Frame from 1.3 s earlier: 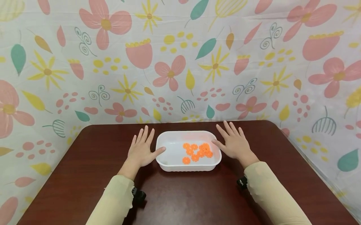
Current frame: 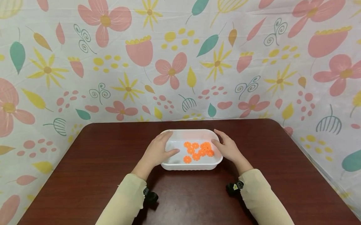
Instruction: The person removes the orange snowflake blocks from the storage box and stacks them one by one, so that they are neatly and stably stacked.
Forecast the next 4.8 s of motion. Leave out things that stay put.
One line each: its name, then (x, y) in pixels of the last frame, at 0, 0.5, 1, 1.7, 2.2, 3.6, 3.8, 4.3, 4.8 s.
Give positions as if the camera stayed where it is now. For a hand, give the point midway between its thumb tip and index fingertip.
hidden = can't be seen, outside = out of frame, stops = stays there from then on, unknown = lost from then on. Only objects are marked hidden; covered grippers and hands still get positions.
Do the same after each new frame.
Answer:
orange snowflake block: (187, 159) (187, 159) (187, 159) (188, 159) (187, 158) (186, 147) (184, 147) (179, 145) (169, 141)
left hand: (182, 141) (191, 147) (195, 154) (194, 159) (193, 160) (189, 147) (188, 146) (184, 143) (173, 139)

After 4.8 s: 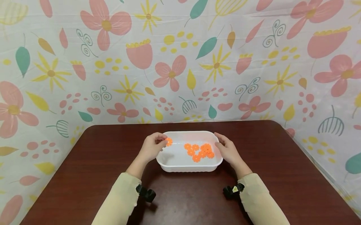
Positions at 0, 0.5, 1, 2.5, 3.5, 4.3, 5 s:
orange snowflake block: (169, 142) (159, 140) (148, 141) (138, 147) stops
left hand: (173, 140) (163, 138) (152, 138) (141, 145) (147, 138) (175, 137) (187, 140)

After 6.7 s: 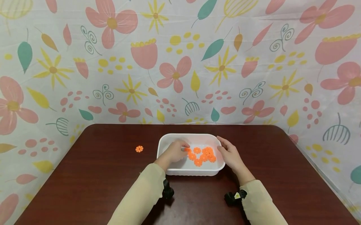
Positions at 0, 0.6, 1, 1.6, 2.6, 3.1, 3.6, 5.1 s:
orange snowflake block: (188, 151) (186, 154) (184, 155) (183, 152) (180, 145) (175, 143) (168, 141) (146, 143)
left hand: (194, 150) (193, 155) (191, 156) (190, 149) (185, 143) (179, 141) (172, 139) (149, 141)

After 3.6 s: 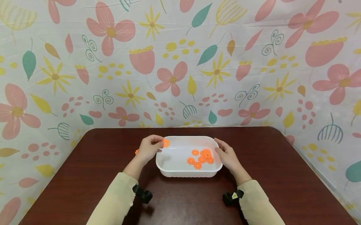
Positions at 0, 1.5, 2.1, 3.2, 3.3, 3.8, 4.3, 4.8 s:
orange snowflake block: (166, 143) (145, 145) (139, 149) stops
left hand: (170, 141) (148, 143) (142, 146) (141, 149) (141, 149) (141, 149) (141, 150) (142, 145)

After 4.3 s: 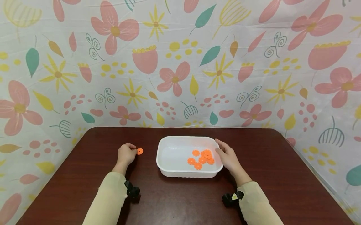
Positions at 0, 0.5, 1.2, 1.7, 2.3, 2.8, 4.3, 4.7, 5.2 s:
left hand: (142, 149) (143, 145) (158, 140) (168, 140) (181, 142) (190, 145) (197, 161) (196, 160) (195, 158)

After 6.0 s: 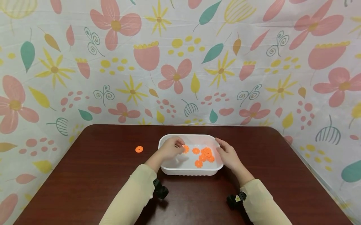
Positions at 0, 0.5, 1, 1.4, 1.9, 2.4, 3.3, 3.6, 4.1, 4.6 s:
orange snowflake block: (186, 149) (178, 145) (171, 143) (168, 143) (163, 143) (154, 142) (139, 146) stops
left hand: (190, 147) (183, 144) (176, 142) (173, 142) (167, 141) (158, 141) (142, 144) stops

